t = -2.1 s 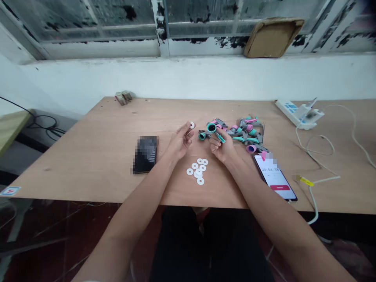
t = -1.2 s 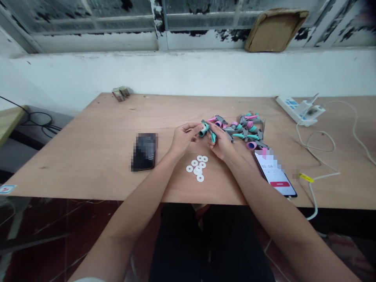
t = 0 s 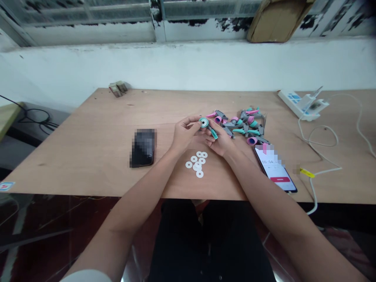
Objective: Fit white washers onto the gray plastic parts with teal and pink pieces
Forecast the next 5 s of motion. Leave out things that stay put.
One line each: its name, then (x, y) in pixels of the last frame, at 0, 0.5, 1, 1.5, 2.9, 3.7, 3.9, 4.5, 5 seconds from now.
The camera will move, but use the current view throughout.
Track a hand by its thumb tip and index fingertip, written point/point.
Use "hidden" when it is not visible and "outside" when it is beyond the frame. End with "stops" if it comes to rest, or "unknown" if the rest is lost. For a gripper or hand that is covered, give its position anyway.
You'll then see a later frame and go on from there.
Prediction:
gray and teal spray nozzle: (209, 127) (209, 127) (209, 126) (210, 126) (185, 130) (182, 129) (182, 129) hidden hidden
gray and teal spray nozzle: hidden hidden hidden hidden (205, 129) (208, 119) (211, 116) (207, 120) (203, 122)
white washer: (204, 155) (204, 155) (204, 155) (204, 155) (204, 155) (206, 154) (205, 147) (204, 123) (200, 121)
left hand: (203, 122)/(202, 120) (204, 125)/(202, 121) (206, 128)/(206, 122) (202, 126)/(202, 124) (183, 132)/(180, 115) (207, 157)/(203, 154) (211, 139)/(204, 140) (205, 122)/(201, 126) (201, 119)/(197, 118)
right hand: (207, 118)/(207, 126) (209, 118)/(205, 121) (209, 117)/(205, 118) (209, 117)/(206, 119) (203, 132)/(201, 126) (204, 123)/(207, 114) (207, 121)/(211, 110) (204, 125)/(206, 114) (200, 127)/(200, 117)

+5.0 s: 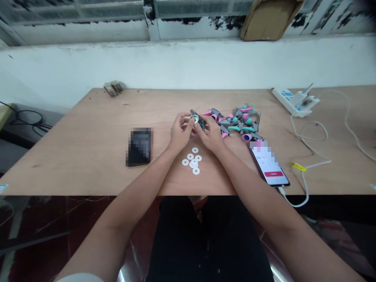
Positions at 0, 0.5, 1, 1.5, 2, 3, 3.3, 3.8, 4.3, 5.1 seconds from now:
gray and teal spray nozzle: (198, 120) (197, 119) (197, 121) (199, 121) (200, 122) (200, 123) (201, 124) (200, 125) (205, 125) (200, 125)
left hand: (197, 117)/(192, 116) (199, 122)/(197, 116) (196, 121)/(196, 116) (196, 123)/(195, 122) (193, 123)/(195, 122) (197, 121)/(192, 117) (197, 122)/(195, 119) (196, 123)/(194, 121) (198, 126)/(199, 122) (200, 125)/(195, 116)
right hand: (196, 125)/(196, 116) (199, 122)/(197, 118) (197, 124)/(197, 118) (198, 123)/(200, 118) (200, 122)/(200, 118) stops

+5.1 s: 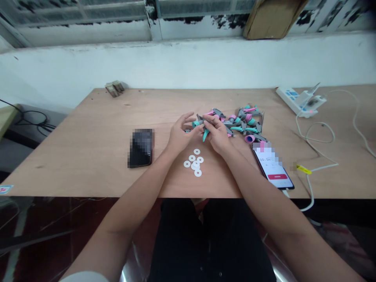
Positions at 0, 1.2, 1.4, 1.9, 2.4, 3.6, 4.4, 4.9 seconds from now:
gray and teal spray nozzle: (201, 126) (184, 123) stops
gray and pink spray nozzle: hidden (203, 131) (204, 131) (209, 125) (200, 130) (202, 126) (202, 127) (201, 130)
white washer: (197, 152) (197, 152) (198, 150) (195, 121) (197, 128) stops
left hand: (202, 126)/(196, 117) (198, 153)/(197, 152) (201, 151)/(197, 153) (196, 121)/(192, 122) (198, 127)/(194, 127) (198, 133)/(200, 131) (196, 129)/(197, 129) (195, 131)/(197, 129)
right hand: (202, 121)/(203, 117) (196, 135)/(199, 126) (197, 137)/(202, 123) (198, 126)/(203, 121) (195, 133)/(193, 125) stops

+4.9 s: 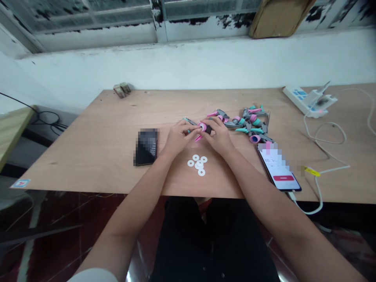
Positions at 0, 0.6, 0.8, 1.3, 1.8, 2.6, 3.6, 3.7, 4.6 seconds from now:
gray and pink spray nozzle: (205, 129) (203, 131) (204, 131) (203, 129) (202, 129) (201, 131) (179, 126) stops
gray and pink spray nozzle: (221, 115) (221, 115) (221, 115) (221, 115) (221, 115) (221, 115) (212, 120) stops
white washer: (203, 126) (201, 128) (201, 129) (203, 126) (201, 128) (200, 127) (182, 125) stops
white washer: (203, 160) (203, 160) (203, 160) (203, 160) (203, 160) (203, 160) (203, 160) (203, 160) (201, 136)
left hand: (200, 130)/(201, 128) (199, 131)/(200, 131) (197, 133)/(199, 132) (201, 127)/(197, 123) (202, 128)/(203, 125) (205, 127)/(203, 127) (182, 125)/(183, 121) (181, 125)/(182, 116) (203, 133)/(198, 137)
right hand: (200, 131)/(199, 122) (199, 133)/(198, 124) (199, 133)/(196, 126) (199, 132)/(200, 123) (199, 131)/(199, 124) (197, 133)/(196, 118) (211, 127)/(209, 118) (210, 127)/(208, 117) (205, 124)/(207, 117)

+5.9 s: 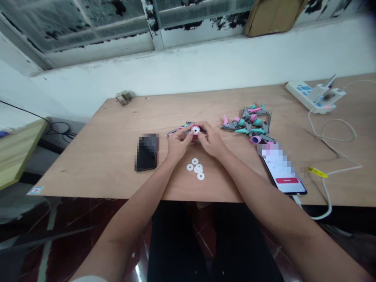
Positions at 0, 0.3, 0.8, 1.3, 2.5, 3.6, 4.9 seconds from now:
gray and teal spray nozzle: hidden hidden hidden hidden (187, 137) hidden (183, 127)
gray and pink spray nozzle: (198, 130) (197, 132) (197, 132) (196, 133) (205, 133) (195, 131) (201, 123)
left hand: (195, 132)/(194, 125) (196, 132)/(196, 126) (196, 133)/(196, 128) (193, 134)/(195, 126) (189, 134)/(187, 126) (191, 132)/(186, 137) (200, 132)/(201, 139)
right hand: (198, 133)/(192, 127) (197, 131)/(192, 129) (196, 131)/(193, 130) (196, 132)/(191, 131) (209, 125)/(210, 121) (219, 126)/(220, 117) (236, 112)/(235, 105)

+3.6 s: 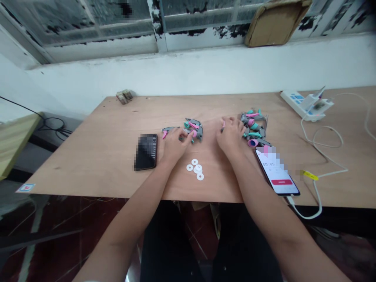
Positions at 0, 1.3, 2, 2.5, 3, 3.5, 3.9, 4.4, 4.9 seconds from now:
gray and pink spray nozzle: (196, 132) (202, 125) stops
gray and pink spray nozzle: (228, 125) (226, 122) (214, 132) stops
white washer: (194, 162) (194, 162) (198, 154) (197, 160) (197, 158) (198, 159) (208, 145) (205, 166) (205, 166)
left hand: (192, 133)/(187, 138) (200, 133)/(201, 140) (201, 158)/(198, 152) (197, 152)/(196, 152) (198, 158)/(200, 156) (198, 162)/(198, 158) (202, 149)/(199, 148) (206, 164)/(208, 158) (208, 172)/(205, 167)
right hand: (219, 129)/(220, 119) (236, 115)/(235, 109) (218, 121)/(214, 120) (215, 122)/(210, 121) stops

